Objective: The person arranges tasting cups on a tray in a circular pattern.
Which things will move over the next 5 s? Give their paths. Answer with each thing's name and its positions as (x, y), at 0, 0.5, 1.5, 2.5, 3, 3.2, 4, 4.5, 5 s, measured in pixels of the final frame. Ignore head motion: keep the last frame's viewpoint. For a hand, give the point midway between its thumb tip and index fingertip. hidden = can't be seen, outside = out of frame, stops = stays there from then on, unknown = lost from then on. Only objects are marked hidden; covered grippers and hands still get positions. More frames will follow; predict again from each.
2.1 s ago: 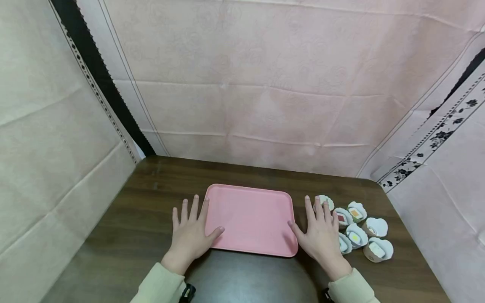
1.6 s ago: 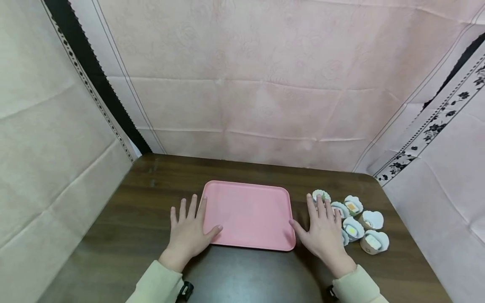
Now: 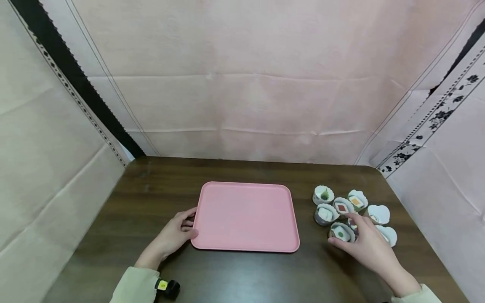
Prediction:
paper cup with green-dotted white piece: (342, 234) (342, 234) (342, 233) (338, 234) (336, 236) (336, 237) (333, 240) (320, 228) (292, 215)
right hand: (335, 225) (336, 231) (336, 229) (334, 232) (330, 237) (330, 238) (329, 241) (314, 228) (287, 215)

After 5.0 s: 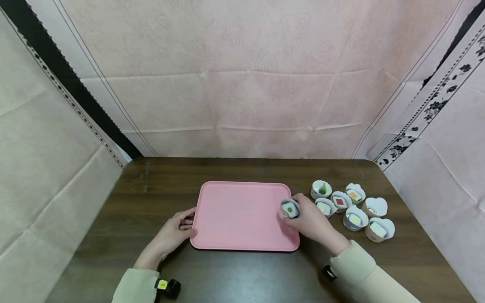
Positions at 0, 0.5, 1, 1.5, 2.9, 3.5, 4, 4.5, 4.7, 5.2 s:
paper cup with green-dotted white piece: (289, 210) (269, 207) (264, 210) (266, 209) (251, 187) stops
right hand: (285, 211) (266, 210) (262, 211) (266, 214) (251, 191) (252, 190) (283, 197) (324, 202) (328, 205) (327, 206)

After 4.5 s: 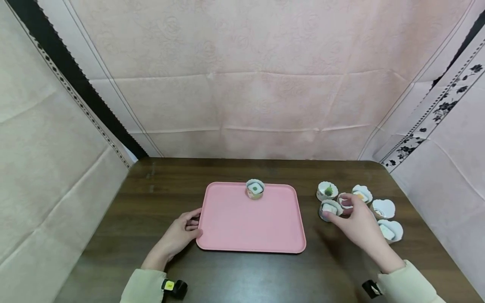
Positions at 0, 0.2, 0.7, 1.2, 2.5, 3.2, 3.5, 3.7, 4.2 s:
paper cup with white square piece: (330, 210) (330, 210) (330, 210) (328, 211) (323, 212) (316, 208) (302, 204) (293, 202) (276, 199)
right hand: (331, 204) (335, 207) (334, 208) (328, 210) (320, 211) (312, 206) (298, 205) (290, 203) (273, 199)

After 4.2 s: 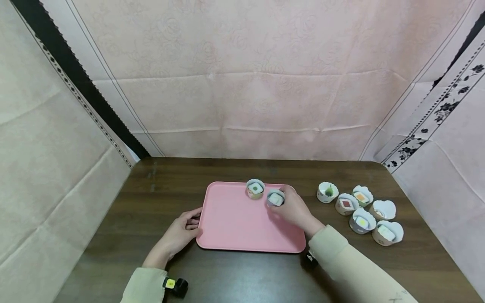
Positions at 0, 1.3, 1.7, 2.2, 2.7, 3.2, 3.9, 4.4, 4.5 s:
right hand: (273, 199) (271, 196) (271, 197) (271, 196) (285, 196) (317, 205) (362, 212) stops

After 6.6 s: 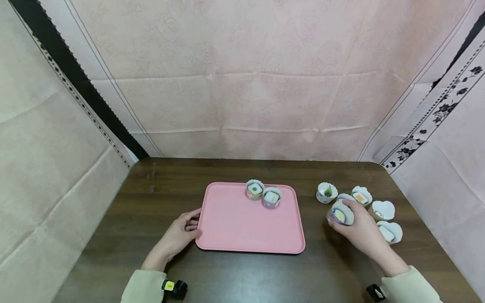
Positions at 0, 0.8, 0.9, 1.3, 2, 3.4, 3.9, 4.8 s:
paper cup with yellow square piece: (340, 215) (297, 214) (293, 214) (286, 214) (285, 217) (282, 212) stops
right hand: (334, 211) (292, 212) (288, 212) (282, 214) (285, 219) (294, 212) (328, 212) (395, 223)

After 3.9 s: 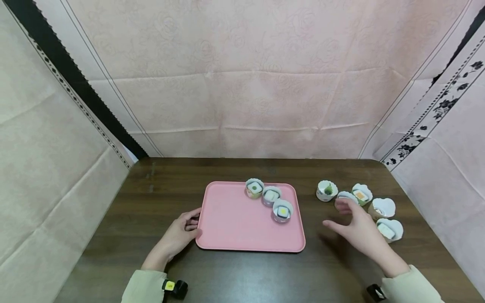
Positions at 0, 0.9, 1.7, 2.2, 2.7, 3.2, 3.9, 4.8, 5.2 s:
paper cup with pale rectangular piece: (389, 231) (389, 231) (388, 231) (387, 231) (382, 230) (353, 223) (301, 228) (286, 234) (285, 232)
right hand: (328, 210) (395, 221) (382, 235) (384, 232) (379, 231) (349, 221) (297, 229) (280, 233) (284, 235)

